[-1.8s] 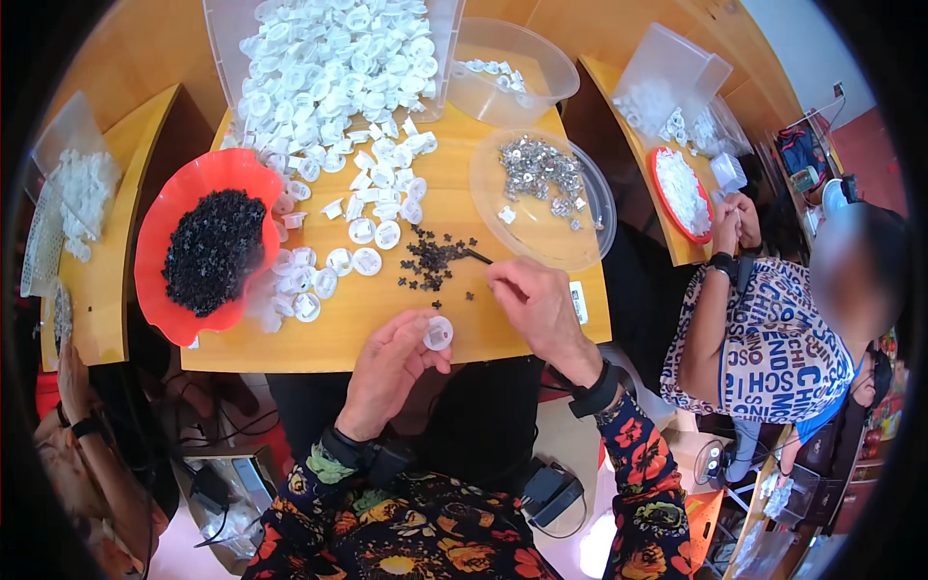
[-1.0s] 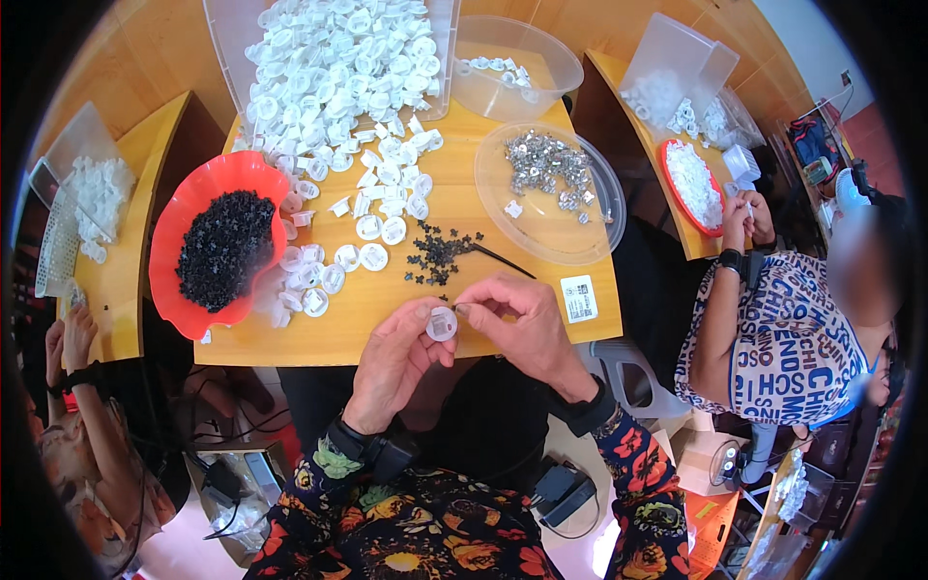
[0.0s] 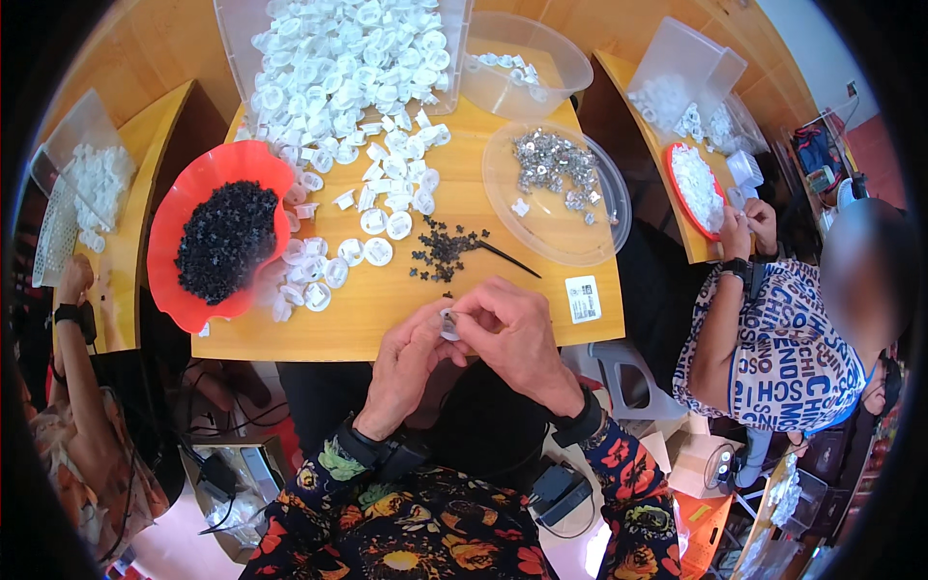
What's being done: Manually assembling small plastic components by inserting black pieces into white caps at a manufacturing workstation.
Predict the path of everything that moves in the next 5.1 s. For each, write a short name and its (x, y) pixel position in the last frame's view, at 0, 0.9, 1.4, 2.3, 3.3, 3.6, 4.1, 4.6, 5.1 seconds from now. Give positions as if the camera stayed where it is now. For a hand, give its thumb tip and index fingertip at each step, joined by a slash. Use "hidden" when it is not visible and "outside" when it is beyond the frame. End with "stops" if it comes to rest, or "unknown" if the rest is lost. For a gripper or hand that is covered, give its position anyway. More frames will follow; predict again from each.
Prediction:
white plastic cap: (451, 325) (451, 330) (453, 332) (458, 347) (459, 342) (459, 336) (530, 77) hidden hidden
white plastic cap: (429, 180) (429, 180) (429, 180) (429, 180) (429, 180) (429, 180) (429, 180) (426, 196) (454, 296)
small black plastic piece: (448, 316) (450, 321) (451, 324) (457, 344) (460, 336) (461, 334) (539, 81) hidden hidden
left hand: (435, 315)/(462, 304) (435, 315)/(458, 309) (434, 314)/(459, 310) (452, 329)/(469, 336) (456, 329)/(474, 325) (450, 326)/(463, 304) (456, 324)/(473, 317) (464, 329)/(481, 326) (436, 297)/(453, 281)
right hand: (462, 314)/(466, 316) (471, 345)/(459, 315) (462, 345)/(462, 321) (463, 363)/(463, 321) (467, 326)/(475, 318) (466, 339)/(471, 301) (533, 97)/(547, 76) (448, 184)/(437, 172) (471, 294)/(469, 297)

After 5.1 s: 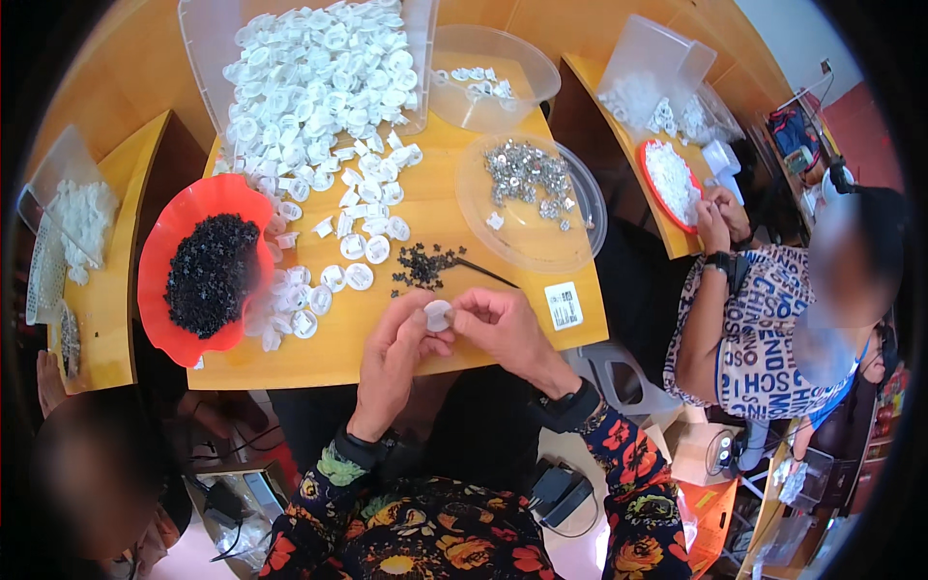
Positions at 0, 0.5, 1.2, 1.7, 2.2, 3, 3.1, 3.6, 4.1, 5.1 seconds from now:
white plastic cap: (436, 315) (452, 322) (447, 335) (450, 334) (446, 333) (419, 325) (419, 325) (435, 325) (444, 329) (450, 338)
small silver metal clip: hidden hidden (564, 226) (552, 229) (507, 277) (459, 321) (457, 322) (438, 328) (444, 332) (451, 342)
left hand: (419, 317)/(435, 299) (432, 313)/(452, 310) (435, 330)/(451, 322) (436, 331)/(450, 322) (428, 331)/(444, 321) (400, 321)/(420, 309) (398, 320)/(417, 308) (417, 324)/(432, 311) (435, 333)/(443, 320) (431, 328)/(448, 322)
right hand: (453, 311)/(452, 313) (465, 313)/(462, 321) (577, 225)/(574, 219) (562, 226)/(555, 215) (514, 262)/(506, 254) (471, 330)/(471, 320) (468, 332)/(470, 323) (452, 331)/(451, 324) (452, 336)/(452, 333) (458, 343)/(460, 338)

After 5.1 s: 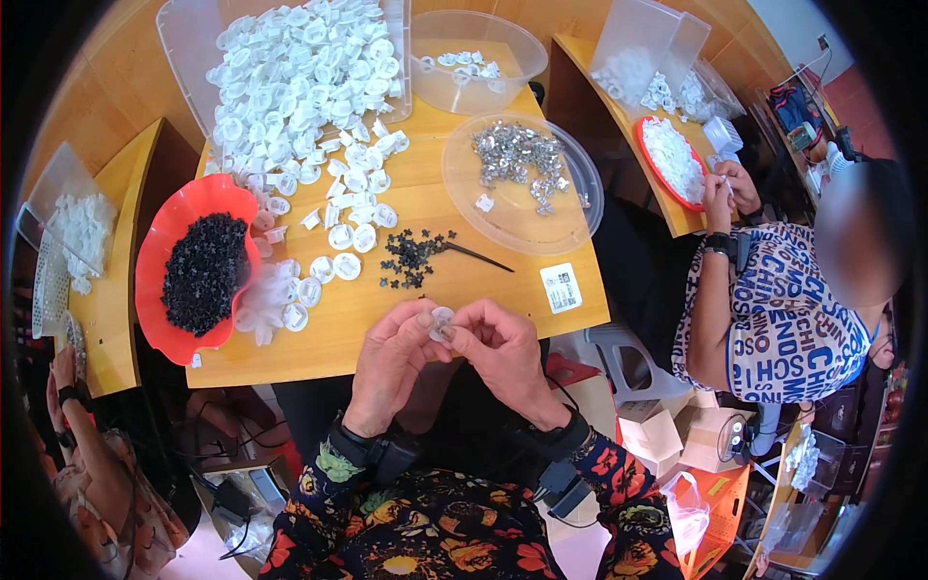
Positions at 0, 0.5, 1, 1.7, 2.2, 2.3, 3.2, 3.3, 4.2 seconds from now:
right hand: (451, 330)/(453, 325) (446, 340)/(445, 317) (450, 339)/(446, 318) (451, 334)/(451, 320) (451, 316)/(454, 316) (460, 315)/(463, 311) (451, 331)/(451, 316) (459, 303)/(457, 289) (457, 310)/(457, 305)

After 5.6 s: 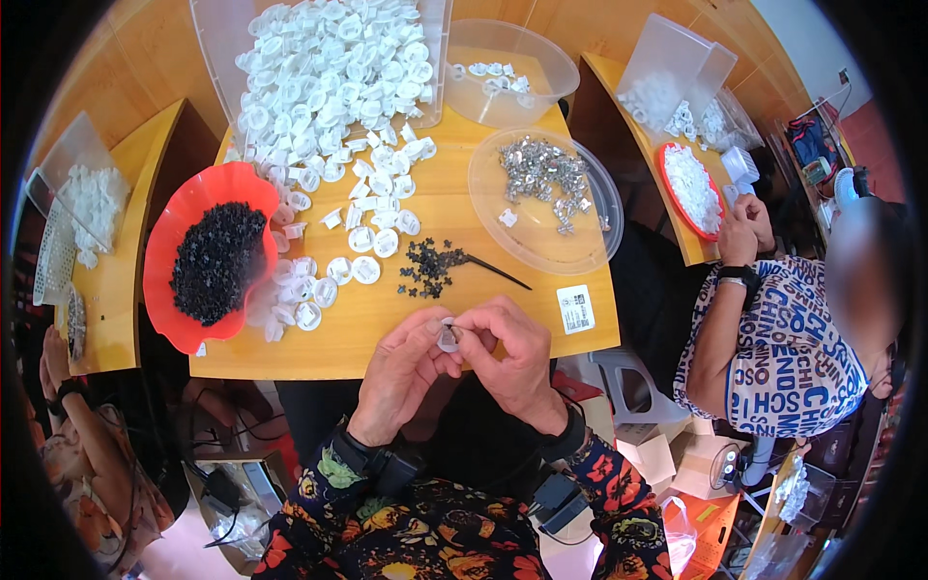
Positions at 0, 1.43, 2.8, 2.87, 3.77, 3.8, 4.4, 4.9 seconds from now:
left hand: (427, 322)/(454, 317) (438, 324)/(454, 317) (423, 327)/(446, 318) (424, 331)/(442, 316) (430, 312)/(436, 290) (425, 312)/(434, 294) (432, 329)/(443, 317) (437, 334)/(443, 320)
right hand: (466, 329)/(466, 324) (459, 343)/(460, 322) (452, 362)/(458, 337) (452, 364)/(457, 338) (455, 356)/(457, 340) (457, 354)/(458, 338) (466, 337)/(467, 323) (459, 337)/(464, 330)

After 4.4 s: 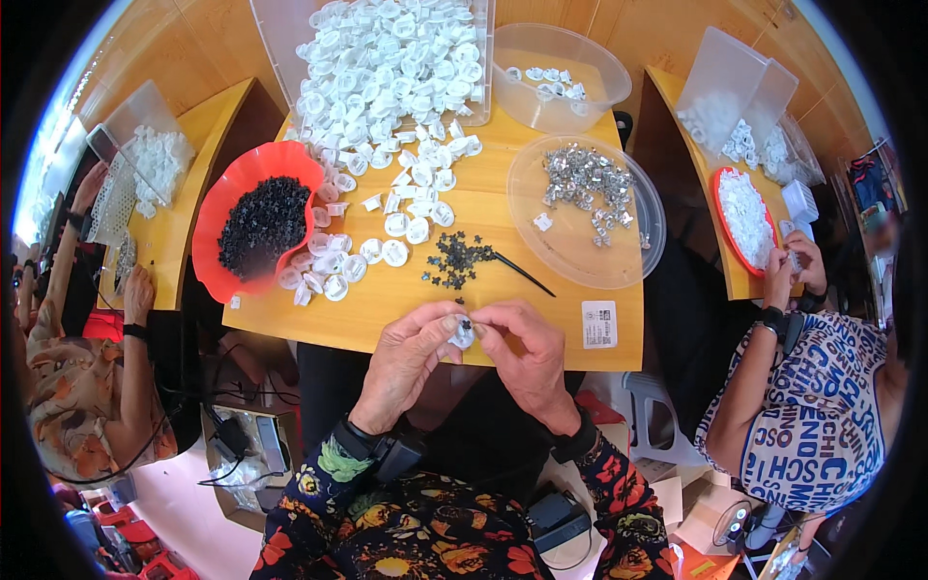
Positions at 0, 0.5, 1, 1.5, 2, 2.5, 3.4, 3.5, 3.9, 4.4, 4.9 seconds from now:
left hand: (447, 319)/(462, 310) (452, 325)/(462, 313) (450, 323)/(463, 312) (453, 324)/(463, 310) (454, 329)/(464, 312) (455, 331)/(463, 315) (459, 336)/(465, 319) (461, 337)/(467, 322) (462, 337)/(467, 325) (448, 315)/(462, 306) (446, 308)/(461, 302)

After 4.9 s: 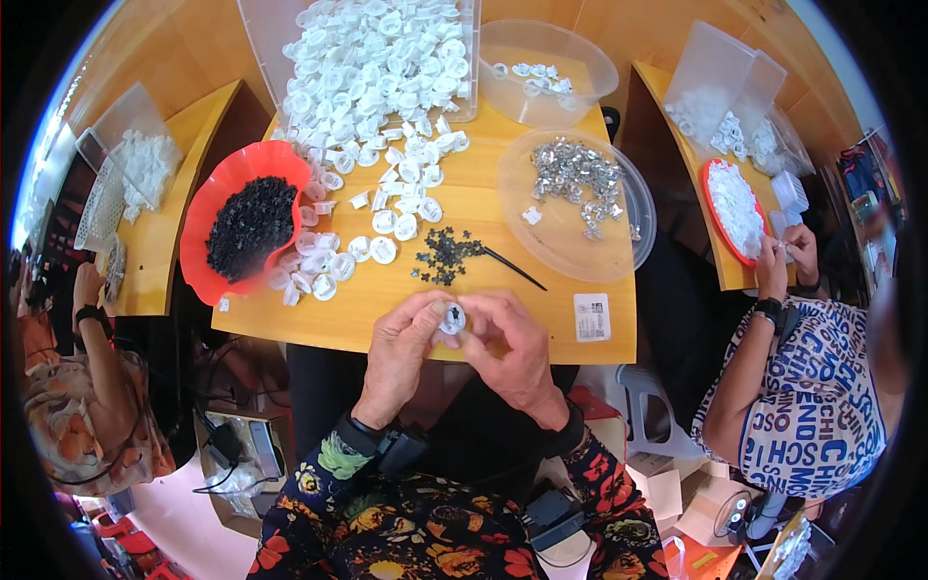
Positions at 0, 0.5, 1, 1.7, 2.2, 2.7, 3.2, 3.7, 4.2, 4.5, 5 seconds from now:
white plastic cap: (452, 319) (457, 326) (453, 319) (455, 327) (455, 321) (444, 299) (452, 307) (465, 311) (511, 222) (560, 56) hidden
small black plastic piece: (454, 315) (459, 322) (457, 316) (457, 324) (450, 311) (444, 297) (452, 306) (468, 310) hidden hidden hidden
left hand: (437, 305)/(453, 298) (447, 315)/(462, 303) (440, 310)/(463, 304) (444, 319)/(466, 317) (441, 310)/(465, 310) (428, 287)/(456, 290) (432, 293)/(456, 292) (455, 300)/(469, 286) (442, 301)/(462, 293) (459, 319)/(476, 313) (459, 325)/(473, 318)
right hand: (469, 336)/(470, 308) (458, 340)/(462, 309) (469, 319)/(474, 301) (463, 319)/(469, 309) (466, 314)/(464, 302) (466, 303)/(466, 287) (460, 326)/(464, 305) (461, 328)/(468, 300) (502, 233)/(512, 215) (563, 79)/(579, 69) (448, 215)/(441, 196)

